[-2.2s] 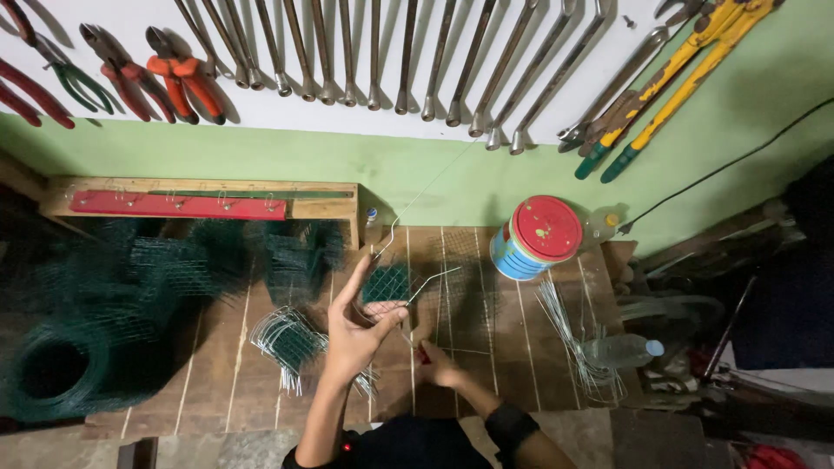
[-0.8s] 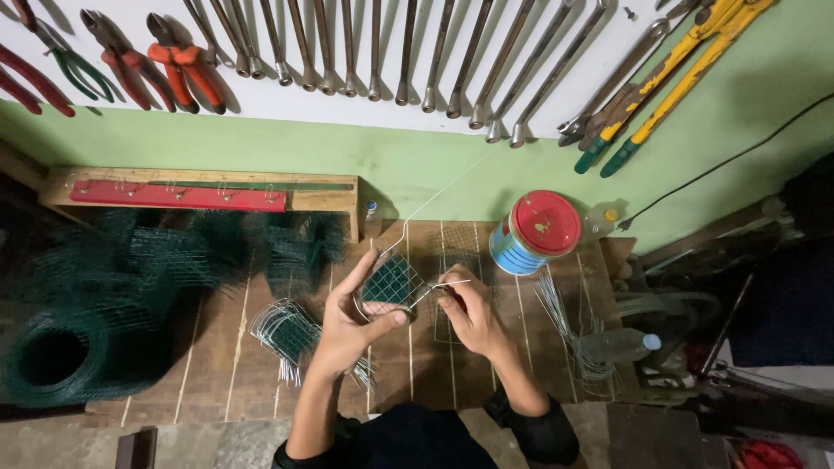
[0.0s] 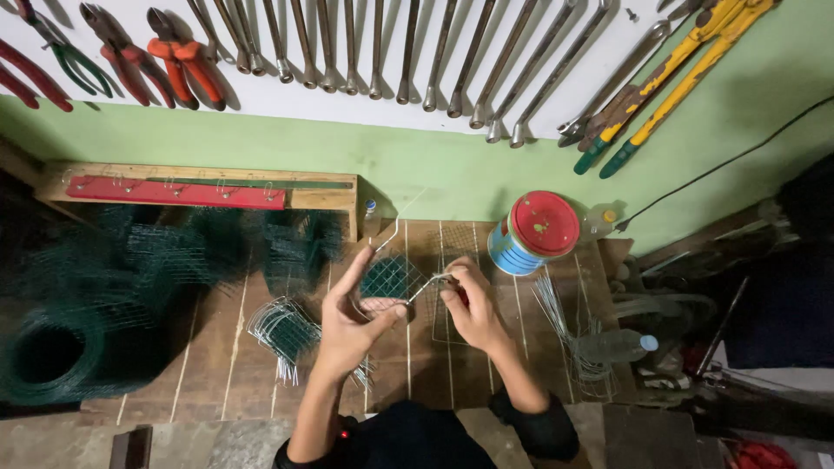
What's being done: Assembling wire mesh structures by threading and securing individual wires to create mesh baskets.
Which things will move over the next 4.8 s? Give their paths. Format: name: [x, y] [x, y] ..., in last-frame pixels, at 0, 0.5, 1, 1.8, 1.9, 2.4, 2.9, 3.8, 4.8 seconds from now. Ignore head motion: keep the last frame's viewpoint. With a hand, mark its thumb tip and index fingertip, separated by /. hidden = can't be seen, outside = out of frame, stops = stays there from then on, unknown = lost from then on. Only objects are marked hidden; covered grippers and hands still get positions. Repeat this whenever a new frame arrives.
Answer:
bent wire frame with mesh panel: [394, 279] [396, 278] [401, 282] [387, 298] [387, 301] [401, 308] [404, 310] [401, 312] [392, 297]
red-handled pliers: [455, 290] [441, 291] [438, 291] [463, 306] [462, 306] [457, 299] [459, 304] [454, 305] [451, 304]
left hand: [399, 310]/[367, 247] [398, 305]/[389, 275] [397, 304]/[396, 286] [400, 316]/[360, 277] [398, 316]/[366, 291] [405, 320]/[391, 318] [407, 324]/[390, 322] [406, 323]/[387, 321] [405, 326]/[365, 264]
right hand: [442, 288]/[449, 278] [440, 293]/[434, 296] [439, 293]/[436, 305] [448, 306]/[442, 273] [448, 307]/[438, 278] [459, 300]/[447, 282] [458, 305]/[452, 294] [451, 307]/[451, 303] [452, 307]/[445, 293]

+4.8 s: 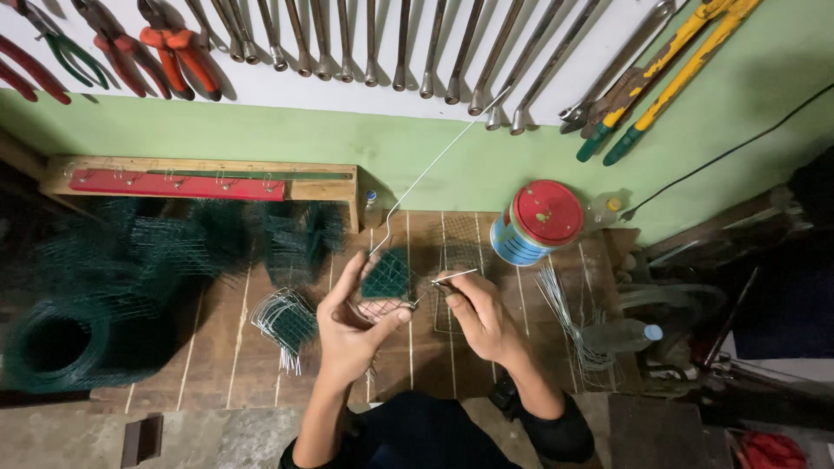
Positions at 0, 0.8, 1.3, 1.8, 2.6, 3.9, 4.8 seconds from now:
bent wire frame with mesh panel: [388, 284] [393, 283] [396, 282] [395, 280] [430, 273] [472, 270] [480, 274]
red-handled pliers: [448, 290] [455, 294] [454, 293] [463, 281] [486, 275] [532, 271] [535, 271]
left hand: [402, 313]/[361, 251] [401, 318]/[379, 246] [400, 319]/[387, 247] [406, 313]/[382, 245] [448, 300]/[398, 242] [471, 296]/[464, 274] [478, 300]/[473, 280]
right hand: [448, 293]/[442, 280] [453, 300]/[445, 286] [449, 299]/[448, 290] [444, 285]/[451, 262] [467, 276]/[473, 268] [513, 272]/[507, 258] [520, 270]/[515, 255]

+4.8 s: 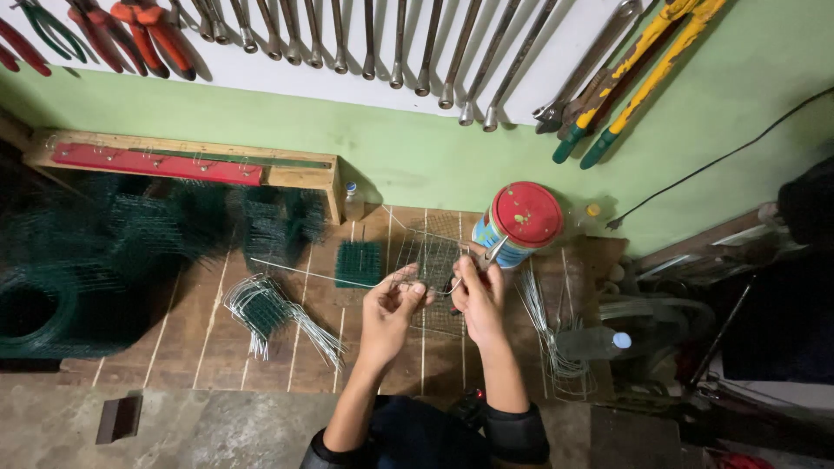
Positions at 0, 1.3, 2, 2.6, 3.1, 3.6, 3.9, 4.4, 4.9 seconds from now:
bent wire frame with mesh panel: [425, 263] [428, 268] [420, 258] [412, 258] [401, 255] [400, 254] [400, 255] [398, 264] [370, 242]
red-handled pliers: [482, 263] [482, 269] [471, 284] [457, 302] [448, 291] [455, 282] [446, 283] [446, 282] [414, 283]
left hand: [418, 288]/[418, 268] [426, 295]/[426, 278] [409, 284]/[408, 265] [403, 283]/[402, 265] [400, 284]/[395, 268] [398, 284]/[394, 269] [396, 284]/[390, 269] [404, 289]/[392, 268] [378, 272]/[363, 254]
right hand: [466, 260]/[465, 246] [468, 260]/[461, 255] [442, 284]/[452, 265] [431, 290]/[436, 282] [440, 290]/[429, 280] [425, 282]/[423, 285] [423, 283]/[426, 277] [426, 282]/[431, 274] [414, 283]/[400, 276]

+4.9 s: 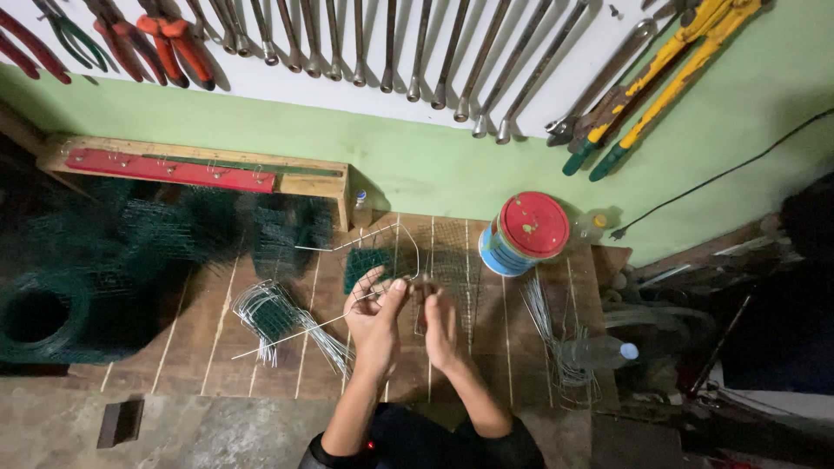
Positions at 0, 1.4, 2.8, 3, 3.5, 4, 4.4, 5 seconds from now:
bent wire frame with mesh panel: [390, 257] [369, 254] [368, 255] [373, 261] [366, 264] [368, 270] [365, 264] [367, 257]
red-handled pliers: [431, 297] [402, 290] [402, 295] [399, 305] [393, 306] [395, 311] [392, 304] [394, 297]
left hand: [398, 286]/[383, 268] [373, 280]/[366, 264] [373, 281]/[362, 263] [376, 284]/[367, 271] [372, 280]/[363, 274] [375, 282]/[366, 279] [373, 282]/[361, 272] [375, 279]/[362, 267]
right hand: [432, 297]/[417, 289] [389, 287]/[398, 280] [398, 293]/[401, 282] [403, 297]/[395, 291] [398, 297]/[386, 308] [401, 298]/[388, 304] [395, 297]/[379, 289] [392, 295]/[382, 287]

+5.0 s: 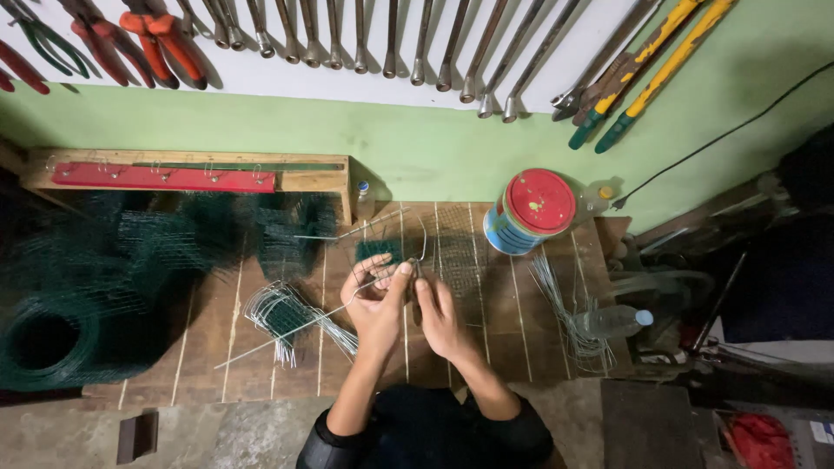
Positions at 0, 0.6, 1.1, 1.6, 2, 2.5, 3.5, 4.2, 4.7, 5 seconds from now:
bent wire frame with mesh panel: [392, 246] [402, 245] [425, 226] [424, 237] [433, 246] [442, 253] [452, 263] [425, 258] stops
red-handled pliers: [422, 284] [469, 251] [484, 252] [479, 257] [478, 266] [492, 277] [500, 294] [469, 286] [460, 294] [458, 295]
left hand: [403, 268]/[389, 257] [410, 270]/[397, 255] [422, 263]/[395, 238] [426, 261]/[410, 243] [445, 272]/[430, 246] [458, 284]/[438, 251] [466, 292]/[452, 271] [439, 281]/[423, 265] [443, 283]/[430, 272] [443, 284]/[429, 273]
right hand: [421, 282]/[408, 275] [451, 247]/[440, 236] [457, 236]/[461, 236] [449, 266]/[453, 250] [471, 275]/[458, 262] [471, 282]/[473, 273] [476, 288]/[484, 276] [476, 284]/[461, 276] [462, 288]/[442, 281] [460, 288]/[453, 304]

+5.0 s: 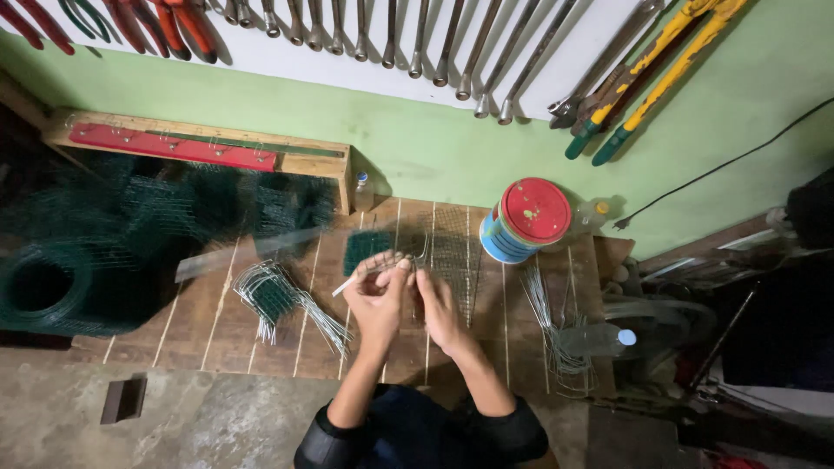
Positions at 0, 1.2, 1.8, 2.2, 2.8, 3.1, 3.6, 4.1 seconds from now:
bent wire frame with mesh panel: [392, 244] [348, 226] [337, 228] [338, 237] [340, 236] [346, 236] [338, 223] [360, 258]
red-handled pliers: [421, 280] [389, 257] [373, 260] [368, 268] [368, 273] [373, 274] [383, 279] [418, 253]
left hand: [403, 265]/[392, 254] [356, 254]/[352, 244] [348, 256]/[336, 248] [349, 261]/[336, 251] [348, 258]/[336, 248] [351, 258]/[339, 248] [338, 250]/[324, 223] [341, 264]/[333, 227]
right hand: [423, 272]/[415, 289] [374, 252]/[387, 240] [361, 255]/[368, 255] [363, 264]/[362, 266] [365, 267]/[359, 261] [373, 270]/[363, 283] [385, 266]/[369, 275] [404, 241]/[394, 237]

